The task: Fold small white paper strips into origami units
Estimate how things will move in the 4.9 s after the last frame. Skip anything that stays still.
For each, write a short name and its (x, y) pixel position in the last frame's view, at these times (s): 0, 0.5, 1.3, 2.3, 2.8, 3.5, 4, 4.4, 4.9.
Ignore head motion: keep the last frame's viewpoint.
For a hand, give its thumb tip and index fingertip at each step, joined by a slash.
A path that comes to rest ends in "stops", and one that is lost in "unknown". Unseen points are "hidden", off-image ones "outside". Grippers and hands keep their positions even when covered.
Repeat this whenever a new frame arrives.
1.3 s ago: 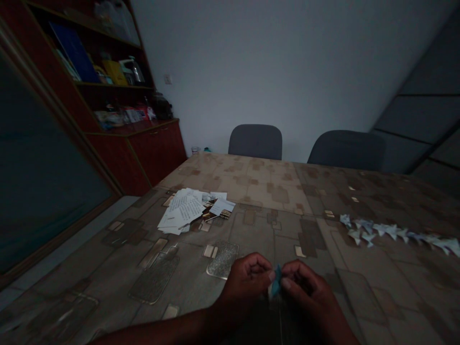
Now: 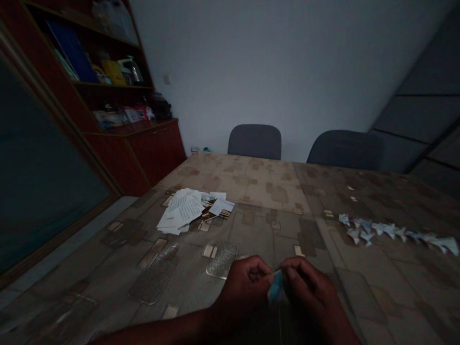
left hand: (277, 278)/(271, 284) (278, 273)/(272, 284) (279, 279)/(273, 286) (278, 277)/(273, 287) (278, 282)/(274, 291) (277, 288)/(275, 288) (273, 283)/(273, 271) (278, 284)/(275, 281) (278, 284)/(277, 296)
right hand: (285, 271)/(282, 280) (280, 275)/(277, 282) (281, 275)/(280, 285) (281, 281)/(285, 287) (279, 280)/(284, 288) (280, 279)/(284, 288) (281, 276)/(282, 277) stops

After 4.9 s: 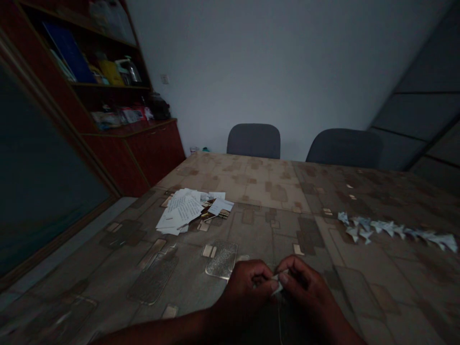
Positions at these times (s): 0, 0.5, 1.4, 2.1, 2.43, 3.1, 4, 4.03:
small white and blue folded paper: (277, 283) (279, 278) (275, 274) (276, 276) (278, 273) stops
left hand: (277, 282)/(277, 294) (278, 285)/(278, 291) (270, 272)/(268, 275) (275, 271)/(269, 271) (278, 267)/(272, 270) (276, 267)/(270, 278) (272, 277)/(269, 274) (273, 277)/(270, 273)
right hand: (280, 274)/(281, 281) (280, 270)/(283, 282) (280, 273)/(288, 283) (279, 273)/(286, 285) (282, 267)/(289, 283) (283, 273)/(286, 287) (291, 271)/(292, 277) (292, 272)/(292, 277)

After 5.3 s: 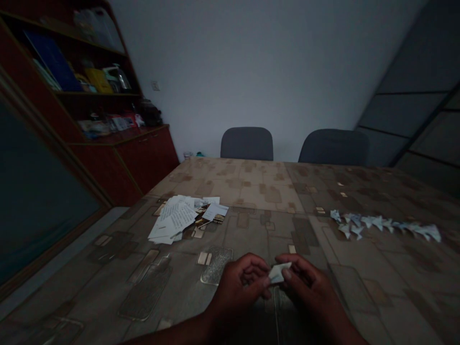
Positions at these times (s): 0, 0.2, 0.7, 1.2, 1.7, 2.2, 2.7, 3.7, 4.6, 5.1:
small white and blue folded paper: (277, 273) (277, 275) (276, 277) (276, 277) (274, 279) (270, 275) (271, 273) (268, 272) (273, 276) (270, 283)
left hand: (270, 282)/(269, 275) (271, 284)/(269, 272) (269, 285)/(276, 275) (271, 284)/(276, 277) (269, 286)/(276, 276) (262, 280)/(269, 277) (259, 281)/(268, 279) (259, 282)/(265, 267) (266, 277)/(266, 258) (268, 268)/(270, 259)
right hand: (282, 270)/(277, 264) (279, 273)/(278, 257) (280, 272)/(283, 265) (282, 270)/(282, 262) (281, 271)/(281, 266) (277, 279)/(273, 279) (280, 287)/(278, 287) (282, 285)/(276, 285) (287, 287)/(278, 284) (283, 284)/(271, 284)

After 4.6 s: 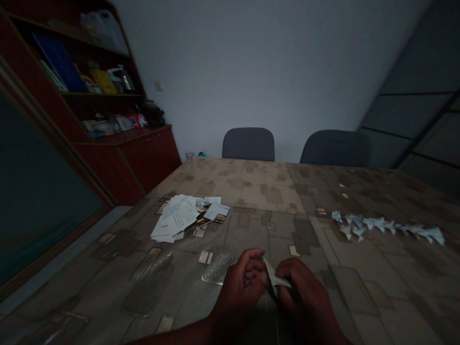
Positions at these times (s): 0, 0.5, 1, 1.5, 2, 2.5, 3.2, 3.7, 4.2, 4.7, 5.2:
small white and blue folded paper: (273, 276) (270, 283) (271, 284) (272, 284) (273, 285) (270, 283) (268, 283) (267, 284) (268, 280) (268, 284) (269, 281)
left hand: (267, 277)/(266, 258) (268, 268)/(270, 259) (269, 270)/(272, 259) (269, 271)/(273, 261) (275, 290)/(278, 261) (277, 296)/(276, 266) (277, 296)/(284, 273) (277, 294)/(281, 265) (271, 294)/(277, 264) (275, 290)/(272, 282) (269, 269)/(268, 275)
right hand: (287, 287)/(278, 284) (283, 284)/(271, 283) (277, 284)/(268, 279) (276, 283)/(271, 280) (280, 282)/(273, 285) (281, 284)/(273, 286) (281, 291)/(272, 285) (275, 292)/(269, 288) (277, 290)/(269, 281) (276, 287)/(272, 295) (280, 275)/(277, 280)

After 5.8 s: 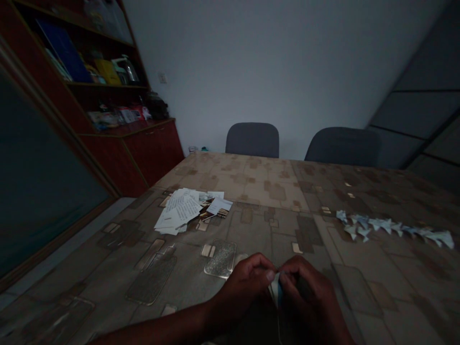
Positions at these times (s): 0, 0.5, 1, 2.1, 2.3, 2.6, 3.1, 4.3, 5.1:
small white and blue folded paper: (276, 287) (275, 289) (274, 287) (275, 287) (276, 286) (271, 278) stops
left hand: (277, 271)/(275, 279) (280, 276)/(275, 280) (277, 277)/(276, 280) (276, 279)/(274, 277) (277, 282)/(277, 277) (273, 285)/(275, 265) (275, 290)/(276, 260) (275, 270)/(267, 277) (272, 271)/(267, 276)
right hand: (284, 273)/(284, 286) (282, 276)/(279, 286) (283, 278)/(278, 284) (283, 277)/(278, 282) (284, 277)/(279, 285) (279, 280)/(274, 280) (275, 282)/(271, 286) (279, 274)/(276, 280) (278, 276)/(277, 282)

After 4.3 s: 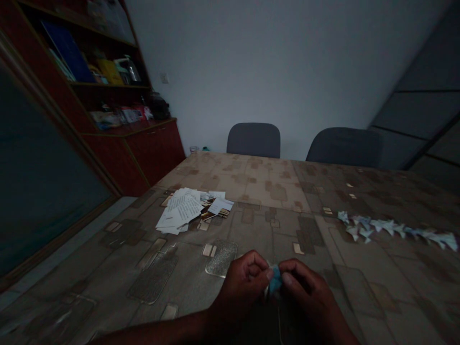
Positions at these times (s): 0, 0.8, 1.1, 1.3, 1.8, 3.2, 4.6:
left hand: (276, 271)/(268, 278) (273, 271)/(268, 276) (271, 273)/(268, 278) (274, 271)/(267, 277) (273, 271)/(269, 279) (279, 281)/(272, 287) (275, 290)/(272, 276)
right hand: (280, 274)/(278, 280) (280, 276)/(278, 282) (280, 275)/(276, 282) (279, 272)/(277, 280) (276, 278)/(275, 280) (279, 277)/(278, 286) (281, 274)/(285, 290)

